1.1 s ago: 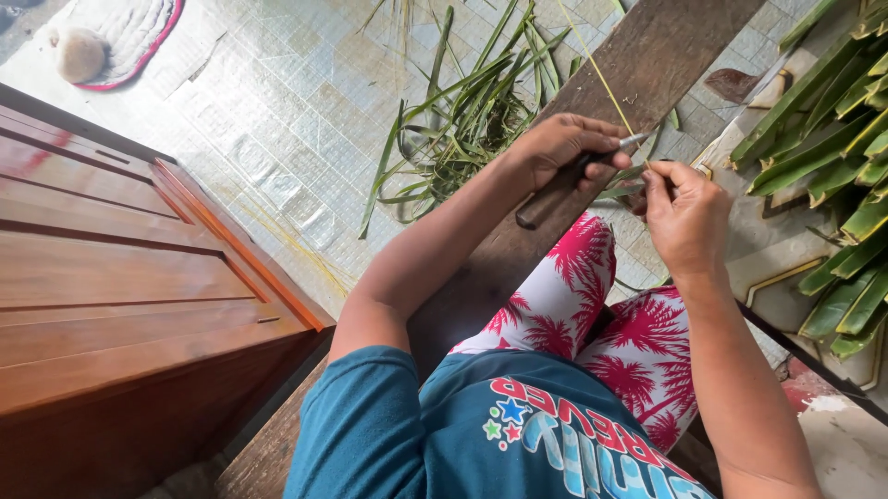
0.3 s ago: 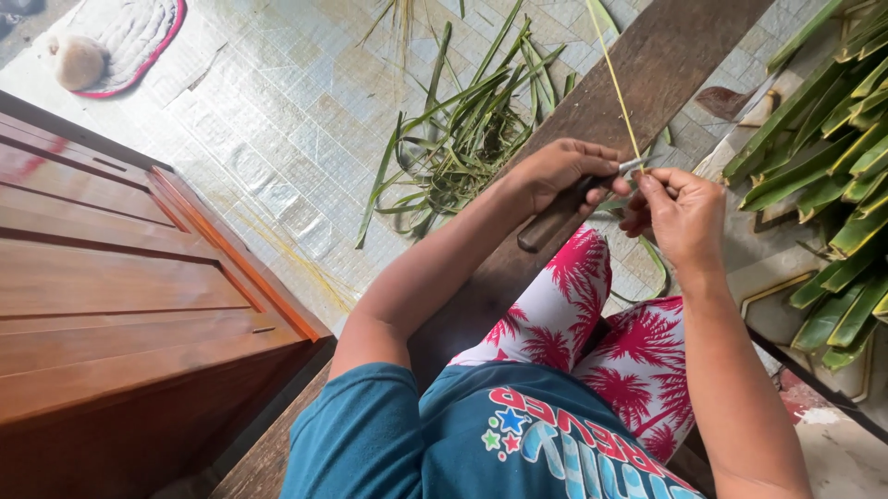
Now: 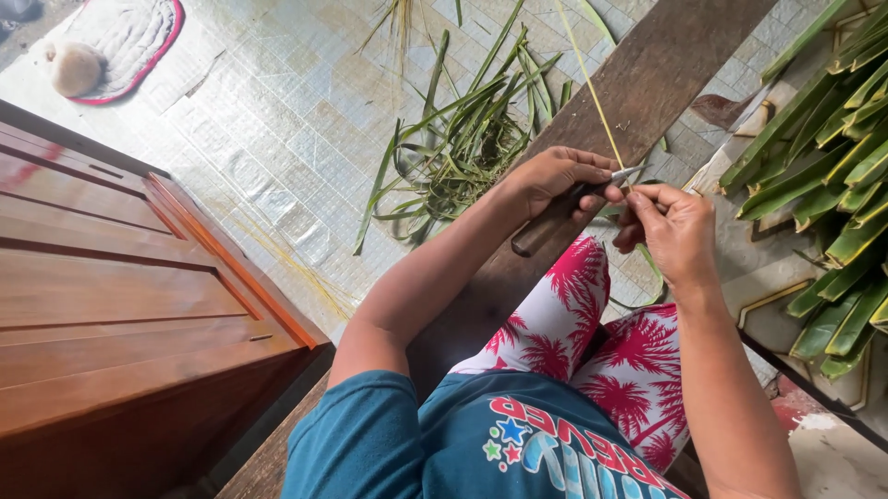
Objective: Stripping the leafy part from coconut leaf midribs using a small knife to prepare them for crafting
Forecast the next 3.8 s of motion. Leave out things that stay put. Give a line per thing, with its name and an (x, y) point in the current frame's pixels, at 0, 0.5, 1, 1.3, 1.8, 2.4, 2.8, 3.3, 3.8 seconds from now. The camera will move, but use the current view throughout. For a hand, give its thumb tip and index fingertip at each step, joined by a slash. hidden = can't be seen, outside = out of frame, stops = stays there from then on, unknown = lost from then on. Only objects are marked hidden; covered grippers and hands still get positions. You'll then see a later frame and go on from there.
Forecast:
small knife with wooden handle: (573, 204) (565, 193) (559, 175) (525, 130) (571, 184) (519, 129) (570, 192) (549, 168) (502, 125)
thin yellow coconut leaf midrib: (590, 86) (608, 95) (583, 103) (587, 126) (601, 108) (583, 127) (594, 107) (581, 117) (624, 110)
left hand: (609, 176)/(622, 166) (602, 164)/(617, 153) (591, 150)/(603, 151) (548, 97)/(561, 83) (604, 158)/(614, 154) (544, 98)/(555, 89) (608, 168)/(614, 166) (582, 140)/(591, 143) (494, 60)/(525, 92)
right hand: (634, 194)/(624, 195) (638, 203)/(628, 205) (625, 209)/(614, 212) (632, 220)/(619, 221) (622, 177)/(612, 180) (621, 205)/(609, 212) (623, 183)/(614, 190) (618, 203)/(604, 206) (643, 190)/(633, 193)

